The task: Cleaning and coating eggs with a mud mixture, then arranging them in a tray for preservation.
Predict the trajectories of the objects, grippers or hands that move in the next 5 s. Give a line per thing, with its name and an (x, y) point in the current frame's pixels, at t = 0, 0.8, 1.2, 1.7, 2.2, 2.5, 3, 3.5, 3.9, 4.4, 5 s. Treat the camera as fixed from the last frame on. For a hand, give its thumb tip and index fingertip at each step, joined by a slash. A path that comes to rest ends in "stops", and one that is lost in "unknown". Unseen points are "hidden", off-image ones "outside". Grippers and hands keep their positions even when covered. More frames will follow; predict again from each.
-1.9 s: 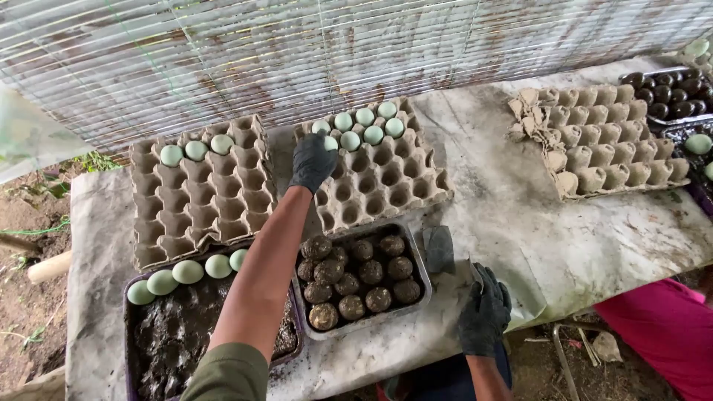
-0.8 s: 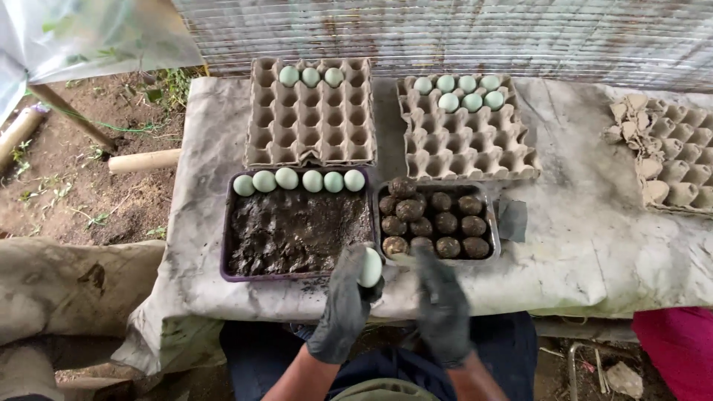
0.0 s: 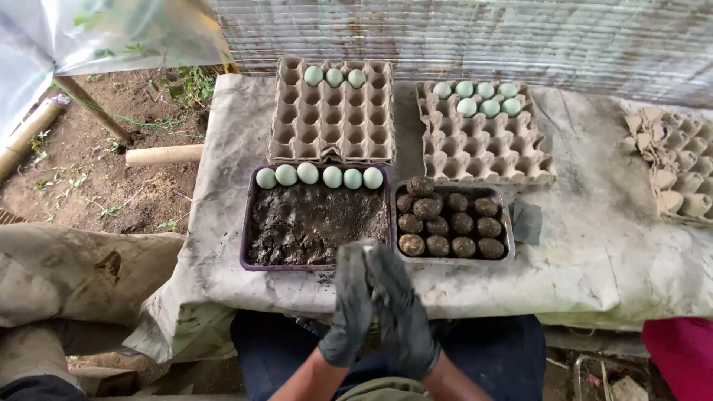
pale blue-green egg: (369, 273) (380, 271) (376, 275) (367, 258) (360, 253) (362, 254) (368, 263) (377, 267) (377, 271) (377, 278) (366, 259)
small gray sandpaper piece: (369, 258) (370, 250) (371, 245) (372, 260) (365, 263) (372, 268) hidden hidden hidden (375, 247) (376, 275)
left hand: (375, 263)/(368, 246) (365, 272)/(358, 248) (359, 256)/(357, 239) (369, 256)/(355, 238) (346, 242)/(358, 238) (345, 245)/(362, 243) (353, 247)/(375, 258) (354, 251)/(364, 249) (357, 251)/(371, 253) (360, 255)/(374, 267) (363, 259)/(355, 244)
right hand: (387, 292)/(385, 253) (392, 275)/(383, 242) (384, 277)/(375, 241) (384, 281)/(376, 249) (376, 281)/(368, 249) (379, 279)/(374, 247) (386, 279)/(376, 250) (387, 280)/(388, 243) (381, 281)/(372, 247) (385, 269)/(372, 237) (376, 292)/(375, 255)

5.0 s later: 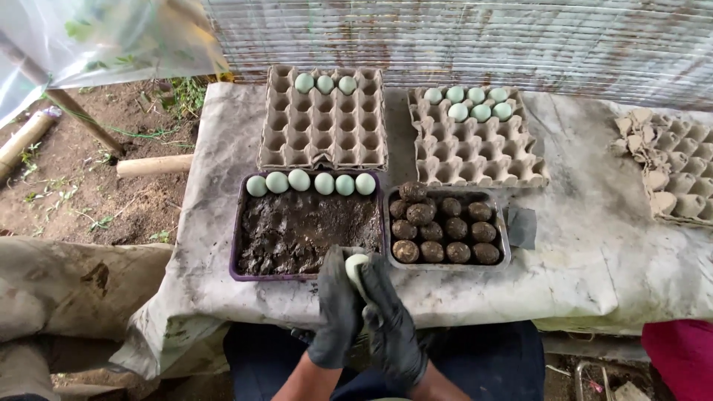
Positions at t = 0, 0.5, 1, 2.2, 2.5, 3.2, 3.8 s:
pale blue-green egg: (356, 268) (360, 269) (363, 270) (369, 268) (380, 286) (380, 290) (367, 260)
small gray sandpaper piece: (365, 285) (362, 250) (366, 260) (378, 249) (381, 247) (372, 256) (363, 273)
left hand: (353, 269)/(346, 254) (348, 262)/(355, 259) (348, 252)/(344, 243) (351, 258)/(367, 256) (371, 261)/(383, 265) (370, 267)/(380, 268) (346, 251)/(341, 242)
right hand: (366, 303)/(365, 264) (374, 287)/(363, 249) (378, 285)/(372, 250) (384, 282)/(383, 245) (391, 263)/(380, 230) (385, 272)/(374, 243) (376, 296)/(371, 259)

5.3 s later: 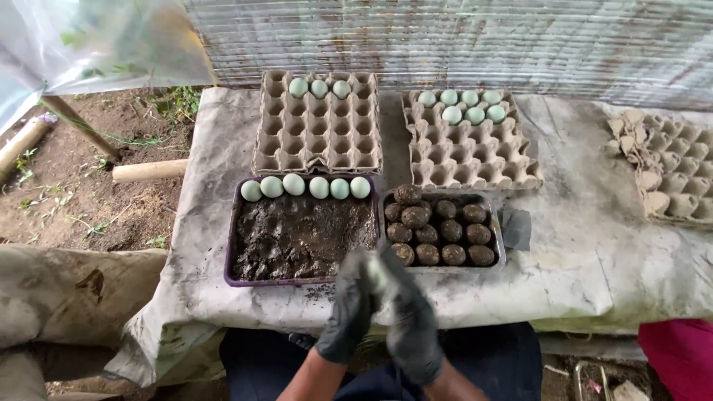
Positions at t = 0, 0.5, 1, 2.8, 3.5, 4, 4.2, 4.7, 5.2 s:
pale blue-green egg: (369, 274) (468, 339) hidden (371, 276) (355, 258) (378, 281) (359, 257) (364, 268) (371, 270)
small gray sandpaper piece: (378, 271) hidden hidden (377, 242) (356, 273) (378, 250) (363, 271) (368, 265) (379, 245)
left hand: (354, 259)/(372, 275) (418, 290)/(412, 278) (405, 282)/(393, 258) (348, 255)/(376, 258) (341, 262)/(345, 242) (364, 267)/(370, 255) (355, 256)/(348, 244) (348, 256)/(347, 244) (356, 261)/(362, 245)

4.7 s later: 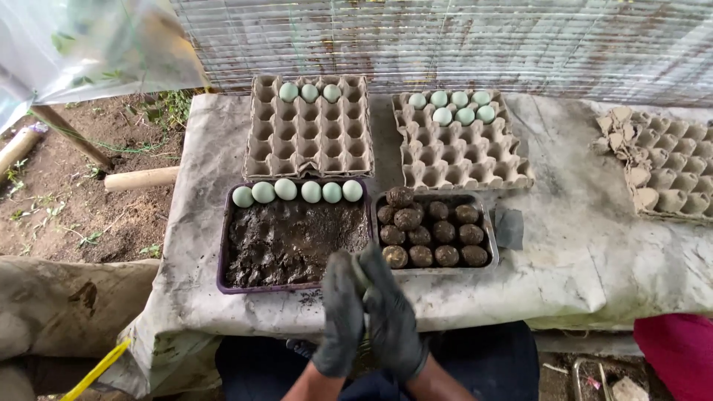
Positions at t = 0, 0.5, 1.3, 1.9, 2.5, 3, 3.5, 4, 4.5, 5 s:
pale blue-green egg: (358, 272) (365, 274) (371, 279) (362, 261) (358, 265) (356, 268) (356, 271) (357, 274) (356, 270) hidden
small gray sandpaper piece: (360, 270) (371, 249) (372, 255) (369, 257) (365, 259) (387, 249) (378, 259) (370, 268) (360, 279) hidden
left hand: (341, 261)/(340, 249) (350, 265)/(355, 249) (344, 265)/(360, 257) (364, 268)/(347, 244) (354, 257)/(365, 256) (346, 257)/(363, 256) (349, 266)/(346, 247) (333, 252)/(338, 230) (337, 249)/(348, 229) (335, 249)/(345, 225)
right hand: (371, 292)/(363, 254) (386, 266)/(373, 242) (378, 278)/(375, 238) (390, 270)/(384, 242) (375, 283)/(364, 250) (395, 266)/(381, 239) (371, 287)/(363, 254) (402, 270)/(389, 236) (372, 295)/(363, 259) (362, 285)/(354, 250)

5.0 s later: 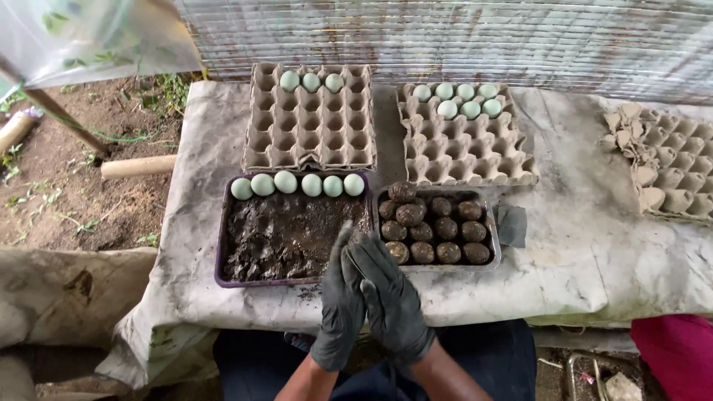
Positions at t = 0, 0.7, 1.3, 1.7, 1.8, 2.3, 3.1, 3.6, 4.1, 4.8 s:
pale blue-green egg: hidden hidden (361, 267) (370, 272) (361, 259) (362, 271) (354, 265) (369, 281) (386, 299) (366, 276)
small gray sandpaper piece: hidden hidden (381, 254) hidden hidden hidden (362, 280) (373, 249) (385, 258) (371, 269)
left hand: (336, 246)/(346, 222) (342, 253)/(338, 224) (360, 259)/(355, 244) (362, 259)/(354, 253) (350, 250)/(357, 245) (356, 269)/(357, 255) (336, 261)/(352, 254) (361, 259)/(367, 269) (369, 264)/(383, 285) (352, 257)/(371, 269)
right hand: (363, 284)/(356, 249) (365, 294)/(356, 258) (384, 275)/(377, 247) (383, 279)/(376, 245) (376, 294)/(372, 257) (375, 286)/(377, 247) (370, 299)/(368, 261) (381, 271)/(373, 240) (397, 276)/(383, 243) (380, 289)/(372, 256)

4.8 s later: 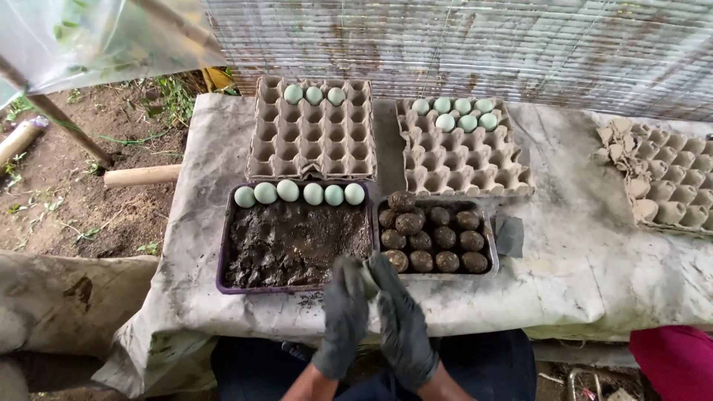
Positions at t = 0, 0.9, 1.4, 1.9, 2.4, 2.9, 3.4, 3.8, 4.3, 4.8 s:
pale blue-green egg: (365, 282) (375, 291) (367, 287) (355, 271) (385, 293) (360, 280) stops
small gray sandpaper piece: (371, 274) (372, 257) (388, 239) (371, 283) (383, 262) (393, 261) (346, 301) (365, 286) (392, 266) (360, 264)
left hand: (352, 263)/(370, 275) (355, 269)/(366, 279) (348, 261)/(370, 269) (332, 255)/(355, 256) (361, 270)/(376, 272) (349, 253)/(369, 273) (346, 279)/(338, 256) (338, 263)/(359, 271) (351, 262)/(365, 276) (356, 284)/(352, 265)
right hand: (379, 294)/(372, 261) (380, 274)/(366, 249) (400, 258)/(390, 233) (383, 295)/(373, 269) (404, 271)/(379, 261) (404, 298)/(395, 264) (357, 326)/(350, 291) (368, 311)/(367, 272) (394, 297)/(386, 262) (370, 296)/(358, 259)

